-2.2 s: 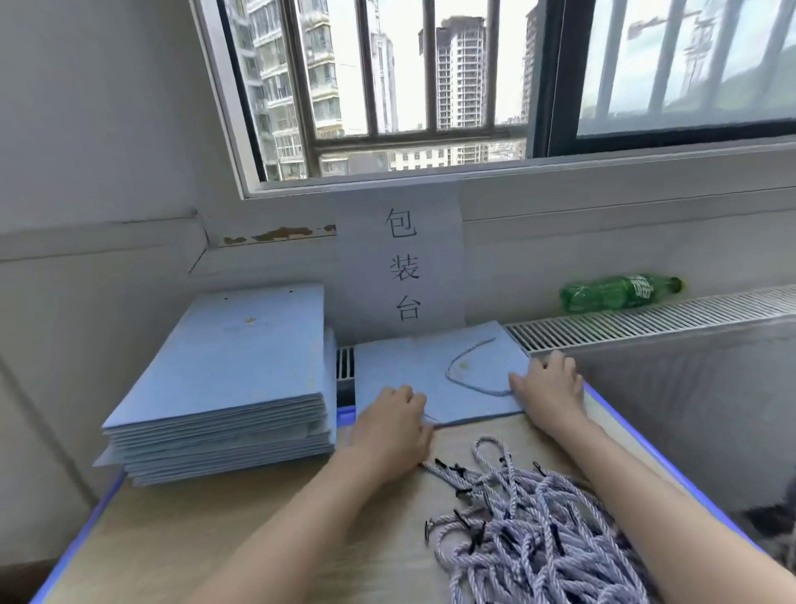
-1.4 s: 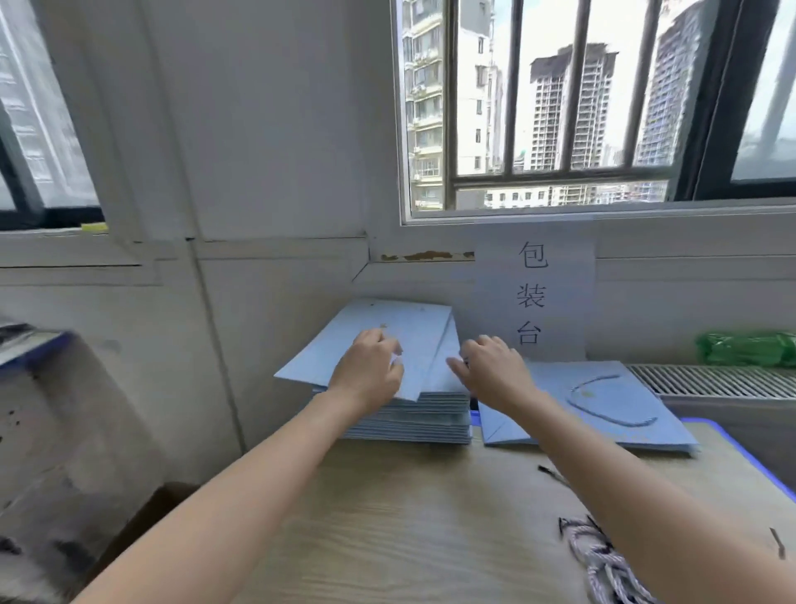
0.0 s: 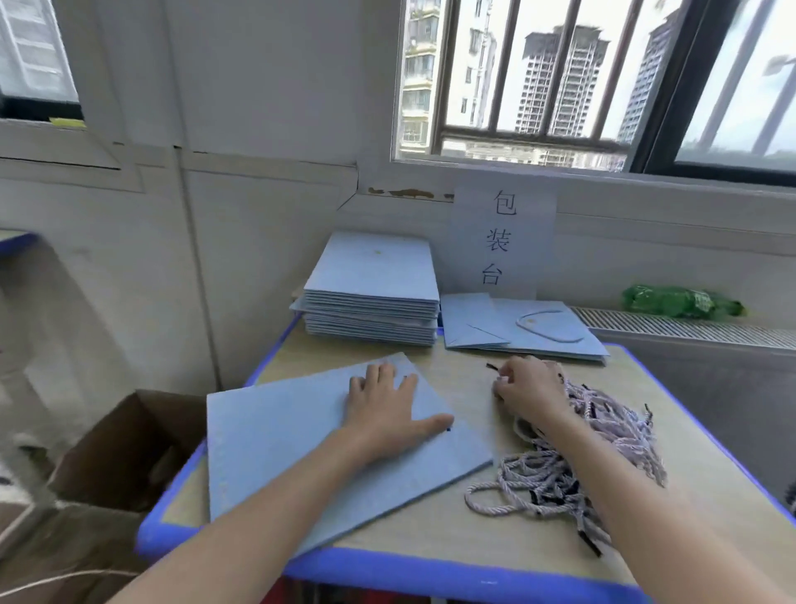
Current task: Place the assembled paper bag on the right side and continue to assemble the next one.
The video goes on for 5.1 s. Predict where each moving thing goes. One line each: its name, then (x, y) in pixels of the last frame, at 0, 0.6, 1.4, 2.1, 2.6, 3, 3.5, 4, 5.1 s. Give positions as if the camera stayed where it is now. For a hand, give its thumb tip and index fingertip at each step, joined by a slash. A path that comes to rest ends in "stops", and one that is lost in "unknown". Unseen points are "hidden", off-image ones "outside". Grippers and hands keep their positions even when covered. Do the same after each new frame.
light blue paper bag: (330, 448) (317, 404) (314, 406) (314, 403) (313, 398) (312, 395) (308, 395) (307, 394) (322, 419)
twisted rope handle with black tips: (512, 374) (510, 380) (443, 412) (440, 415) (409, 397) (401, 405) stops
left hand: (449, 414)/(415, 379) (420, 416)/(419, 392) (442, 449)/(399, 412) (433, 439)/(401, 415) (395, 408)/(376, 431) (402, 421)/(395, 409) (393, 397)/(390, 391) (410, 408)/(394, 381) (427, 421)/(407, 411)
right hand: (500, 375)/(501, 372) (498, 365)/(496, 367) (410, 416)/(401, 416) (418, 415)/(397, 433) (399, 411)/(404, 428) (386, 425)/(399, 432) (451, 408)/(464, 418) (435, 411)/(438, 411) (429, 384)/(414, 393)

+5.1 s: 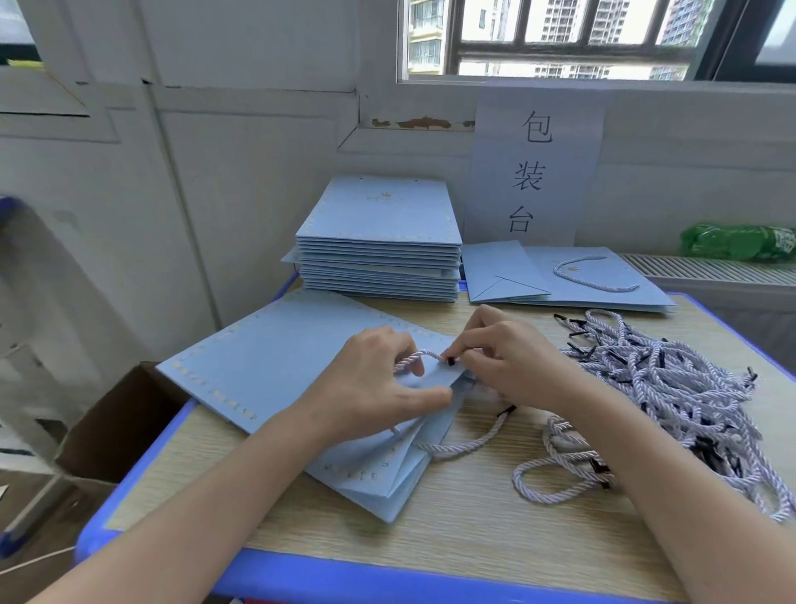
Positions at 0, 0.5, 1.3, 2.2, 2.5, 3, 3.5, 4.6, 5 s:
light blue paper bag: (321, 389) (319, 375) (332, 359) (343, 303) (345, 383) (329, 378) (332, 369) (329, 363) (322, 361)
twisted rope handle with black tips: (417, 364) (423, 413) (435, 365) (504, 374) (507, 411) (497, 409) (477, 421) (453, 417) (430, 427)
twisted rope handle with black tips: hidden hidden hidden hidden hidden (551, 360) (476, 366) (439, 346) (426, 371)
left hand: (452, 390)/(426, 377) (411, 346)/(361, 360) (410, 477)/(430, 389) (420, 337)/(415, 320) (457, 391)/(448, 365) (486, 422)/(421, 378) (461, 432)/(414, 383) (403, 367)/(381, 393) (421, 389)/(407, 364)
right hand: (452, 344)/(433, 356) (458, 325)/(464, 329) (515, 321)/(546, 345) (473, 259)/(474, 271) (511, 318)/(512, 340) (531, 345)/(532, 346) (426, 382)/(421, 381) (402, 383)/(416, 401) (470, 355)/(489, 366)

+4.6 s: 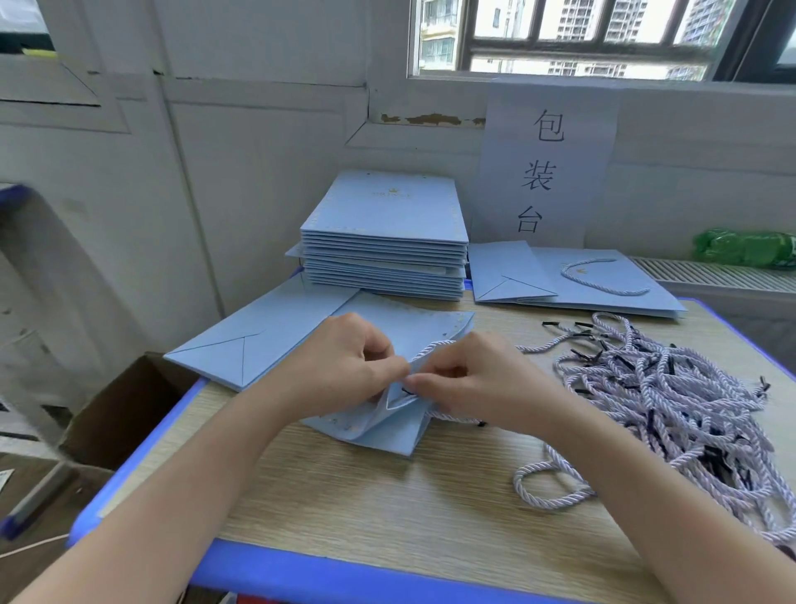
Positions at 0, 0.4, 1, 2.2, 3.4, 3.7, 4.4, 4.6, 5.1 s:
light blue paper bag: (330, 359) (323, 356) (315, 359) (324, 397) (329, 370) (329, 372) (319, 337) (373, 292) (451, 234)
twisted rope handle with black tips: (454, 417) (430, 426) (409, 432) (425, 507) (414, 469) (414, 472) (418, 429) (482, 303) (575, 90)
twisted rope handle with black tips: (442, 345) (427, 370) (401, 356) (422, 362) (431, 343) (421, 367) (417, 318) (424, 204) (279, 106)
left hand: (404, 365)/(381, 390) (422, 388)/(409, 362) (378, 340)/(394, 332) (456, 414)/(423, 386) (435, 352)/(399, 344) (445, 379)/(407, 371) (423, 307)/(410, 321) (446, 183)/(419, 203) (263, 90)/(251, 98)
right hand: (403, 381)/(416, 400) (473, 354)/(493, 367) (459, 397)/(460, 387) (453, 369)/(437, 375) (512, 310)/(528, 327) (507, 321)/(543, 348) (445, 334)/(469, 377) (448, 206)/(452, 265) (571, 70)/(609, 84)

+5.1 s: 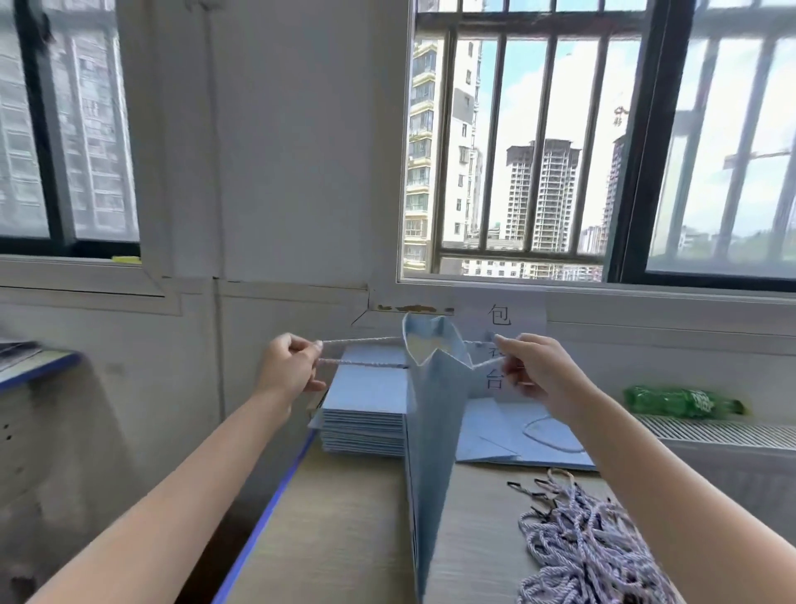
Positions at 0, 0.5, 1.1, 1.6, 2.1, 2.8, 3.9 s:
light blue paper bag: (433, 436) (439, 435) (418, 438) (426, 467) outside outside (426, 475)
twisted rope handle with black tips: (495, 354) (502, 407) (449, 383) hidden hidden hidden hidden
twisted rope handle with black tips: (326, 352) (355, 414) (390, 388) (430, 439) (438, 578) (440, 595) (460, 463)
left hand: (316, 342)/(311, 352) (351, 418)/(343, 426) (391, 375)/(393, 377) (389, 357)/(383, 344) (369, 504)/(361, 476) (402, 488)/(392, 458) (469, 393)/(472, 362)
right hand: (492, 341)/(511, 355) (504, 411)/(516, 432) (490, 350)/(489, 376) (489, 342)/(484, 351) (464, 486)/(474, 478) (403, 488)/(395, 464) (493, 401)/(485, 367)

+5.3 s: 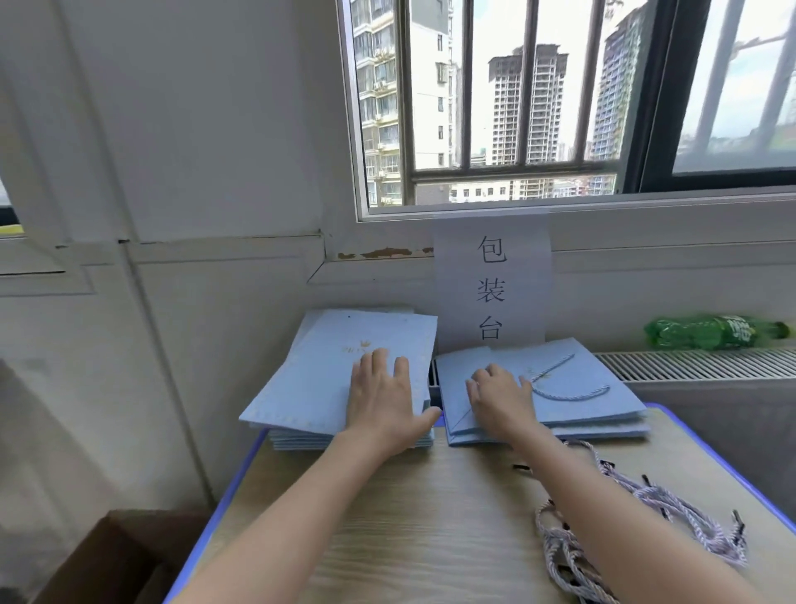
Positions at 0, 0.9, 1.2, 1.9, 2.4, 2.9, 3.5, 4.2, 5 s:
light blue paper bag: (346, 371) (312, 596) (310, 582) (294, 601) outside (289, 594) (287, 578) (282, 588) outside
twisted rope handle with black tips: hidden hidden (522, 474) (450, 578) (445, 581) (405, 558) (386, 552) (382, 550) (391, 556)
left hand: (436, 400)/(403, 359) (435, 560)/(403, 497) (420, 558)/(401, 490) outside/(384, 579) outside/(392, 579) (372, 592)/outside (367, 548)/(373, 530) (412, 594)/(387, 520) outside/(407, 548)
right hand: (473, 376)/(473, 380) (522, 462)/(521, 455) (503, 469)/(496, 469) (402, 596)/outside (398, 599)/outside (370, 599)/outside (458, 526)/(476, 561) (403, 562)/(391, 542) (421, 557)/(425, 566)

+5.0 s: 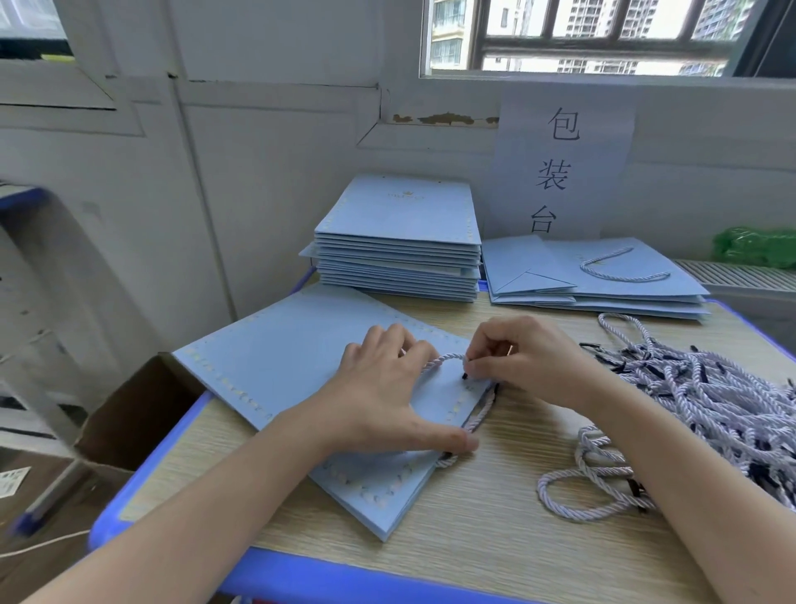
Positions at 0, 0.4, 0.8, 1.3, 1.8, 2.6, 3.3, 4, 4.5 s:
light blue paper bag: (342, 392) (340, 392) (339, 391) (335, 375) (333, 367) (361, 335) (427, 240) (354, 374) (332, 363)
twisted rope handle with black tips: (435, 360) (437, 360) (442, 359) (436, 366) (433, 348) (473, 329) (589, 266) (514, 370) (488, 414)
twisted rope handle with black tips: hidden hidden hidden hidden hidden hidden hidden (589, 357) (502, 360)
left hand: (480, 442)/(449, 362) (472, 414)/(446, 359) (474, 427)/(453, 353) (445, 367)/(429, 369) (443, 353)/(426, 352) (436, 362)/(421, 349) (424, 310)/(424, 293) (469, 384)/(452, 350) (471, 418)/(425, 375)
right hand: (462, 369)/(468, 369) (457, 361)/(449, 361) (460, 362)/(458, 362) (471, 345)/(447, 356) (459, 351)/(468, 364) (516, 348)/(467, 330) (559, 241)/(549, 274) (585, 339)/(575, 344) (447, 363)/(435, 374)

